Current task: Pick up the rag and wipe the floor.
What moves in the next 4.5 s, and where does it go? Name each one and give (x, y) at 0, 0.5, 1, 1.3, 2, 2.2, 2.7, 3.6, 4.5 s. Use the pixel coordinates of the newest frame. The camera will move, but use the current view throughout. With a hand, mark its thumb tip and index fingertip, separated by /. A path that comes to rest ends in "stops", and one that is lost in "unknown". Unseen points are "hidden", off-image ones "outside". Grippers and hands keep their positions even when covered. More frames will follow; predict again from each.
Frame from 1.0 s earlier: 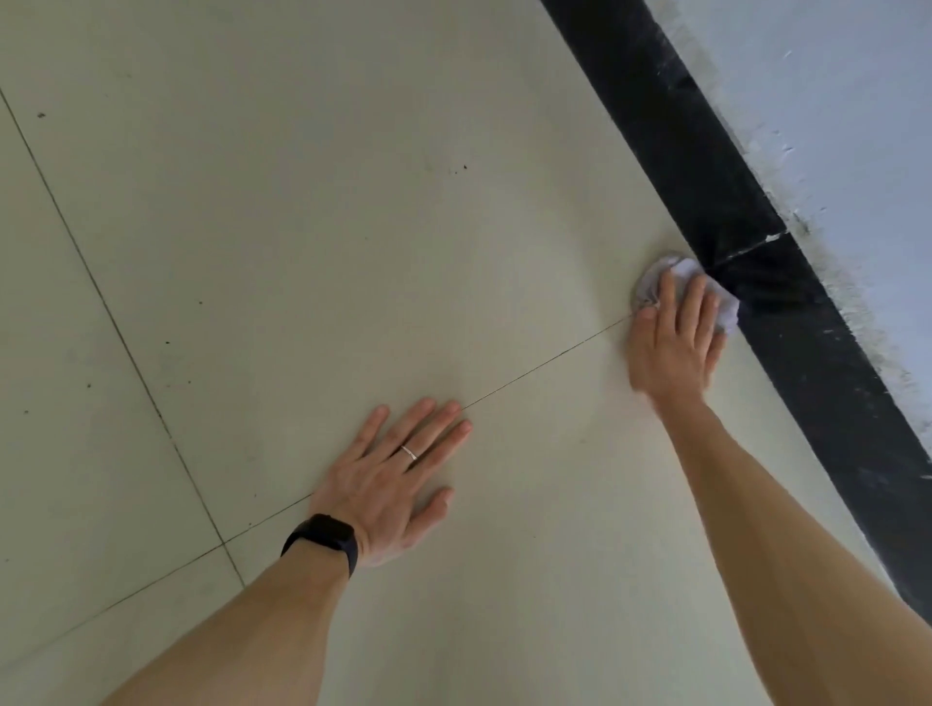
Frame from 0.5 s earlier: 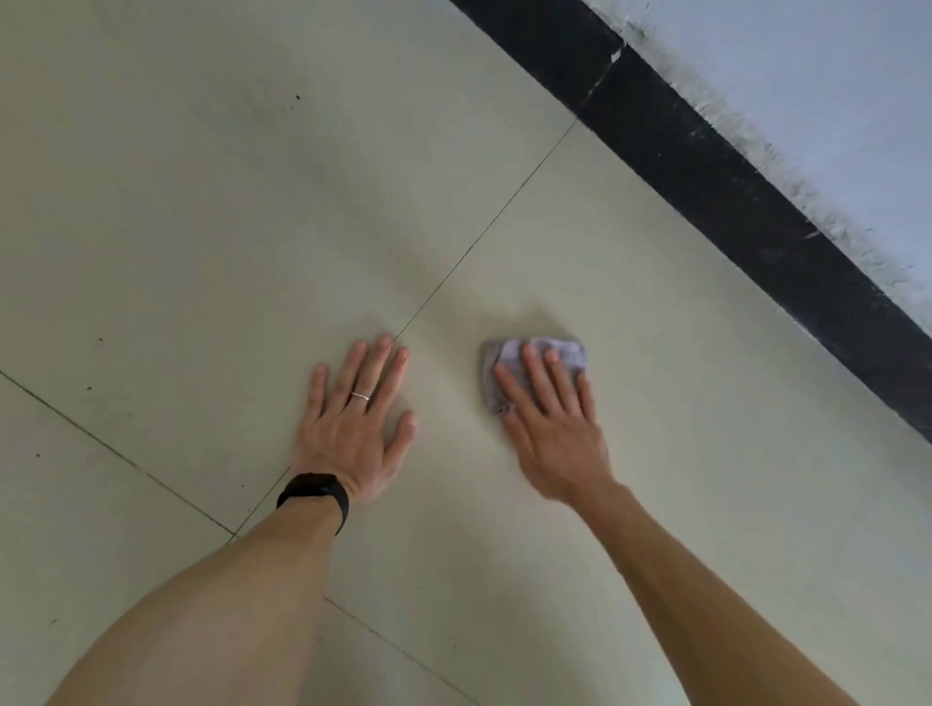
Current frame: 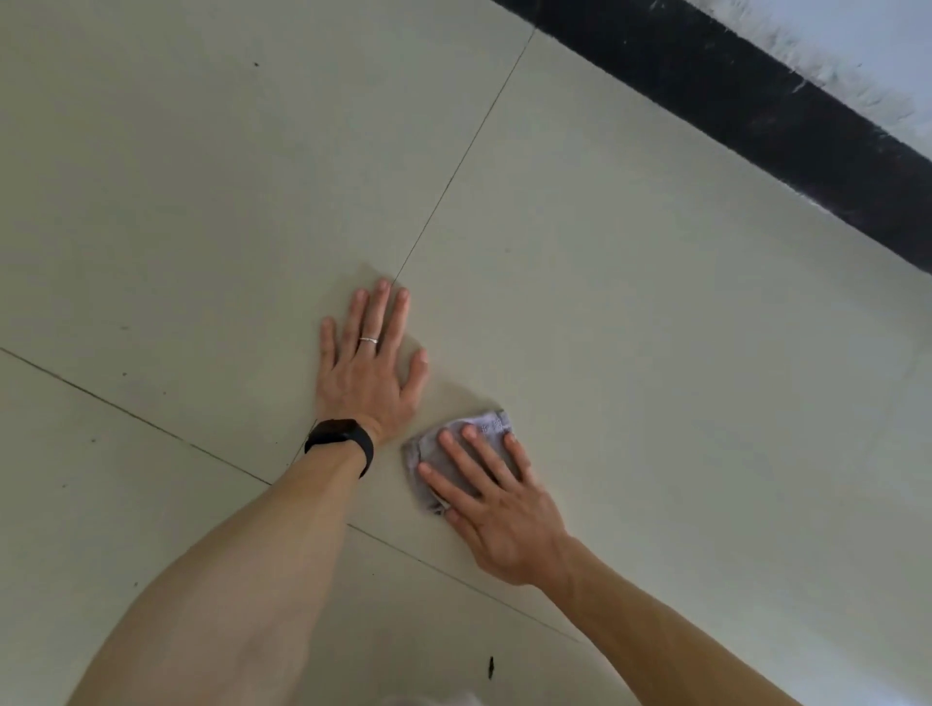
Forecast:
small gray rag: (459, 459) (460, 455) (460, 452) (391, 466) (451, 265) (283, 404) (340, 241) (343, 89) (248, 245)
left hand: (415, 354)/(395, 294) (356, 402)/(344, 350) (234, 439)/(232, 372) (205, 393)/(213, 330) (235, 262)/(227, 195) (239, 242)/(244, 185) (246, 248)/(247, 192) (250, 254)/(243, 187) (87, 279)/(91, 221)
right hand: (454, 504)/(434, 456) (451, 507)/(435, 459) (447, 499)/(442, 455) (360, 512)/(361, 457) (405, 282)/(430, 236) (259, 454)/(248, 403) (321, 289)/(313, 244) (319, 133)/(322, 81) (218, 280)/(218, 229)

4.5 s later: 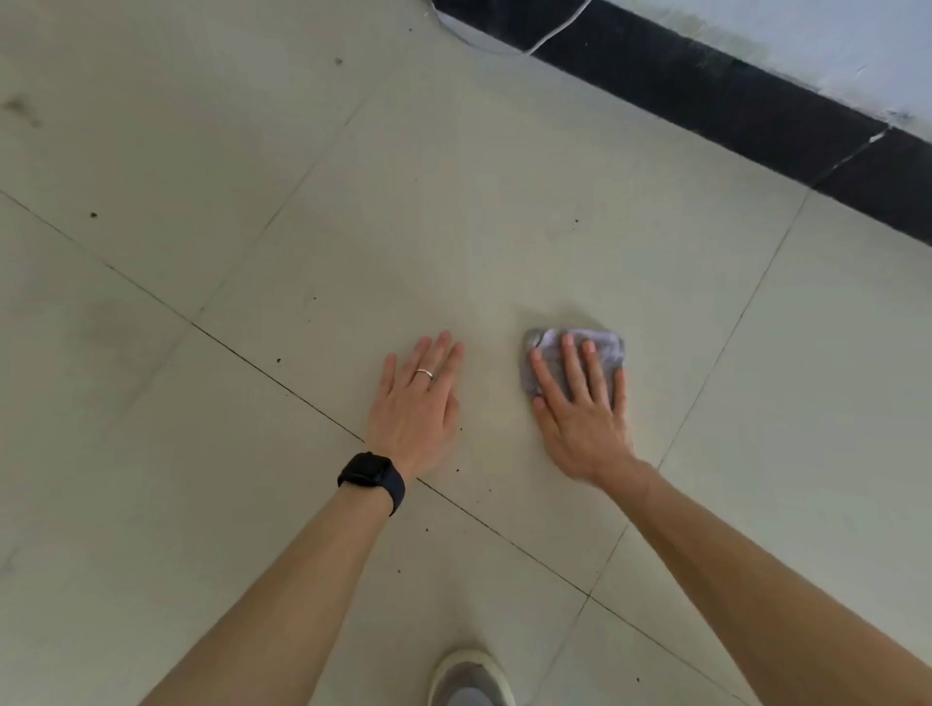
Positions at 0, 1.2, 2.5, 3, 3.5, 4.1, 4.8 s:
small gray rag: (574, 364) (714, 413) hidden hidden hidden hidden hidden
left hand: (445, 388)/(452, 340) (577, 456)/(582, 405) unknown
right hand: (544, 392)/(544, 348) (684, 440)/(682, 392) unknown

